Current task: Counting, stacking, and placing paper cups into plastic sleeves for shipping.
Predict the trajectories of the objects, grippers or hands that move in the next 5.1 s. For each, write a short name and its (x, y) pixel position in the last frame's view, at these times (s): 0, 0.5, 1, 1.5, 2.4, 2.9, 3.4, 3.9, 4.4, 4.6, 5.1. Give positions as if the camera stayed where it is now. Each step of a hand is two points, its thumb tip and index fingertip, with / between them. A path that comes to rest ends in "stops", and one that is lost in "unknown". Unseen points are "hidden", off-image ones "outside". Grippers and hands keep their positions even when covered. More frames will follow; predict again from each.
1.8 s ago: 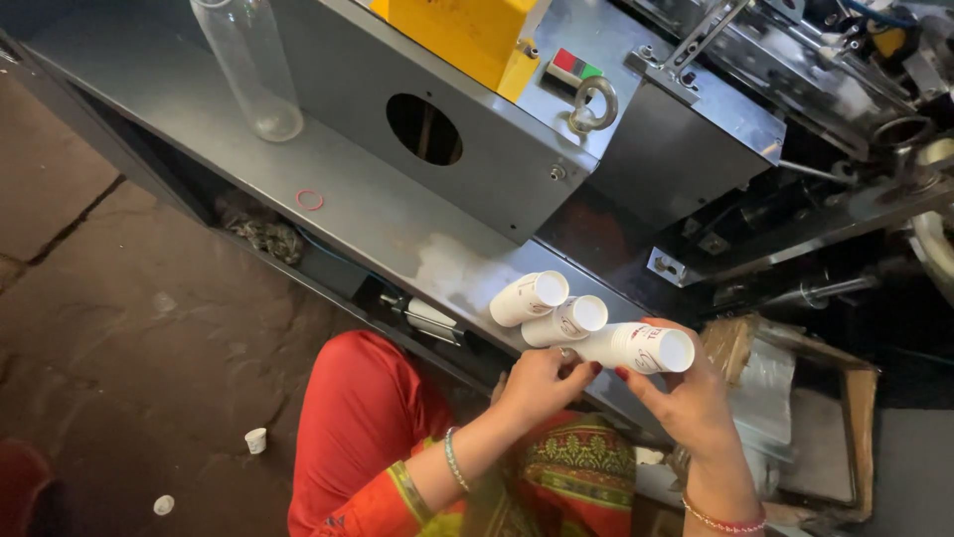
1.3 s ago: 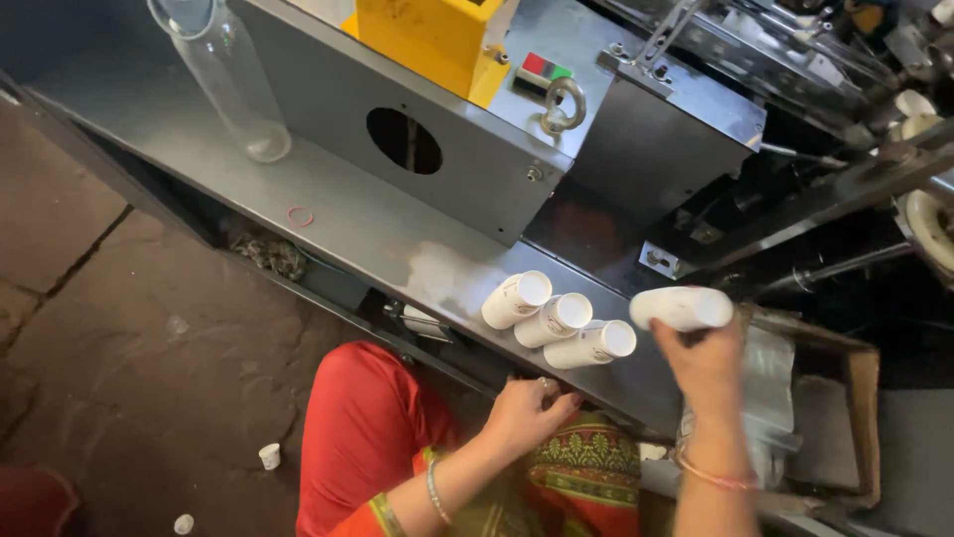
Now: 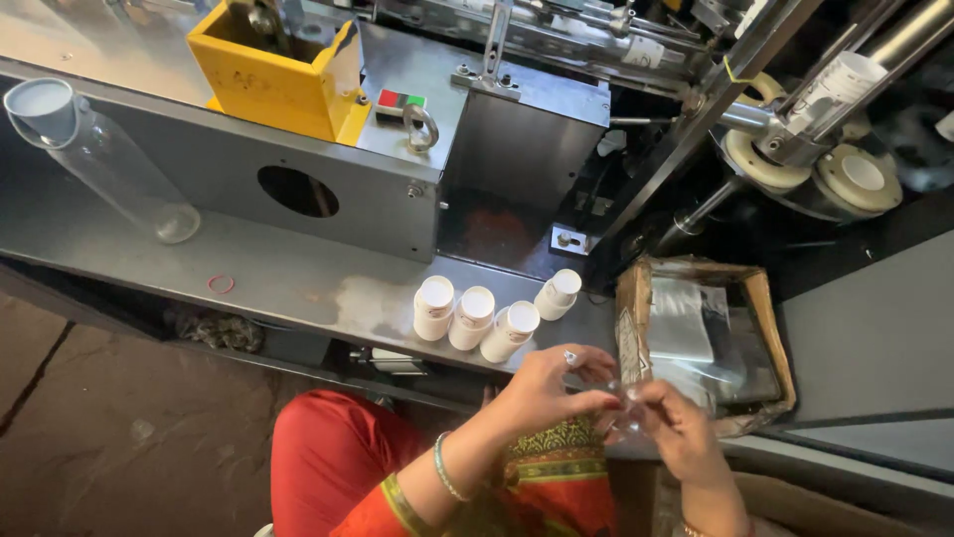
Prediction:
stack of white paper cups: (510, 331) (510, 331) (510, 331) (516, 357) (532, 482) hidden hidden hidden hidden hidden hidden
clear plastic sleeve: (623, 413) (568, 415) (583, 433) (537, 313) (528, 477) hidden hidden hidden hidden hidden hidden
clear plastic sleeve: hidden hidden hidden hidden hidden hidden (679, 371) (572, 444) (534, 450) (533, 450) (493, 309)
left hand: (606, 394)/(604, 363) (550, 397)/(561, 374) (566, 445)/(567, 438) (482, 368)/(486, 369) (553, 457)/(549, 434) (546, 414)/(547, 415) (539, 402)/(543, 403) (544, 397)/(537, 396) (507, 404)/(505, 415) (516, 420)/(506, 422) (468, 329)/(470, 330)
right hand: (637, 413)/(628, 407) (581, 423)/(584, 417) (553, 376)/(557, 386) (533, 349)/(524, 339) (550, 478)/(561, 452) (701, 354)/(701, 341) (704, 356)/(694, 350) (613, 428)/(593, 428) (543, 416)/(544, 416) (525, 397)/(525, 402) (500, 293)/(496, 295)

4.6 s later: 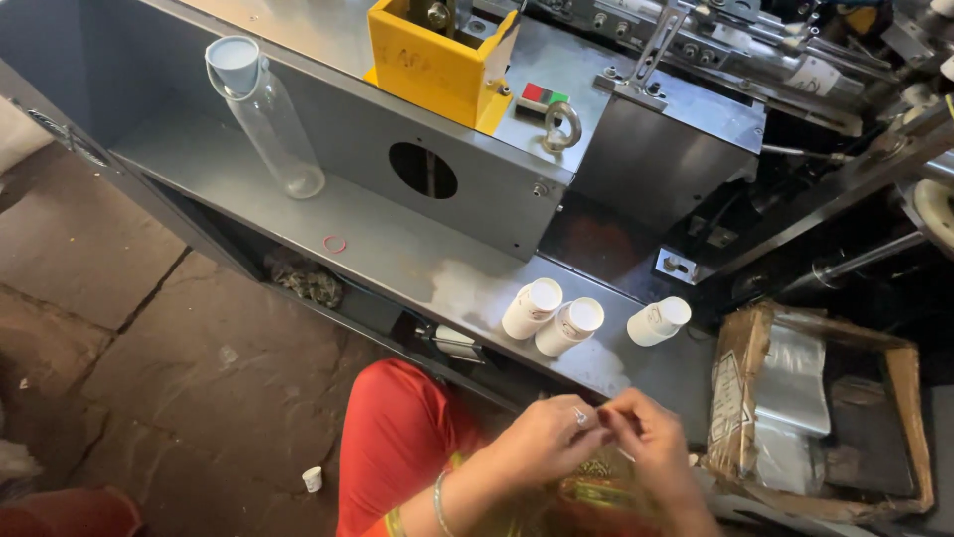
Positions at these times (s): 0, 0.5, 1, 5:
stack of white paper cups: (569, 327) (582, 331) (568, 419) hidden
clear plastic sleeve: (608, 470) (590, 318) (568, 424) hidden
left hand: (598, 436)/(586, 435) (562, 332)/(564, 334) (548, 375)/(552, 371) (534, 426)/(551, 413)
right hand: (606, 414)/(605, 419) (599, 302)/(595, 304) (583, 360)/(585, 355) (537, 421)/(524, 412)

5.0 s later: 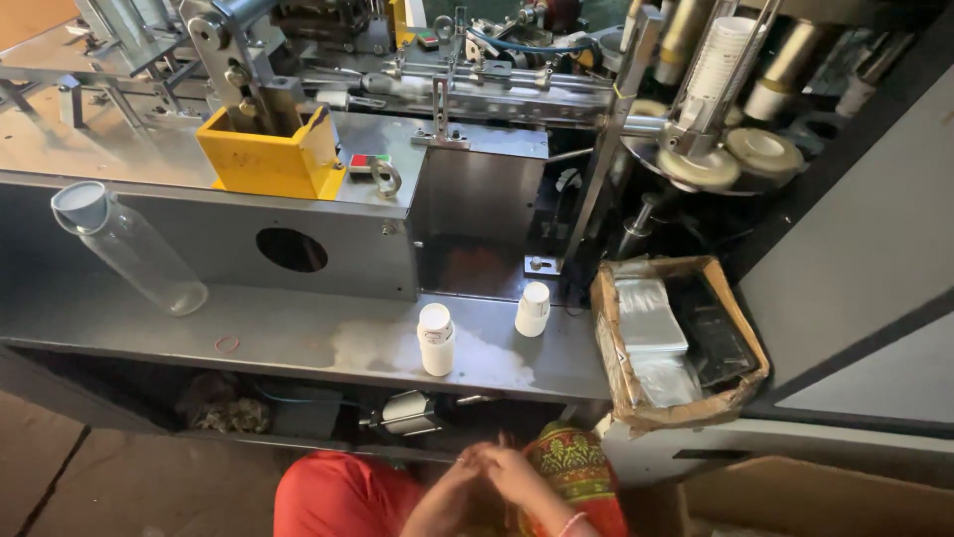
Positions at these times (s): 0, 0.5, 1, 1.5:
right hand: (482, 464)/(467, 462) (470, 475)/(482, 475) (463, 474)/(472, 479) (477, 465)/(472, 470)

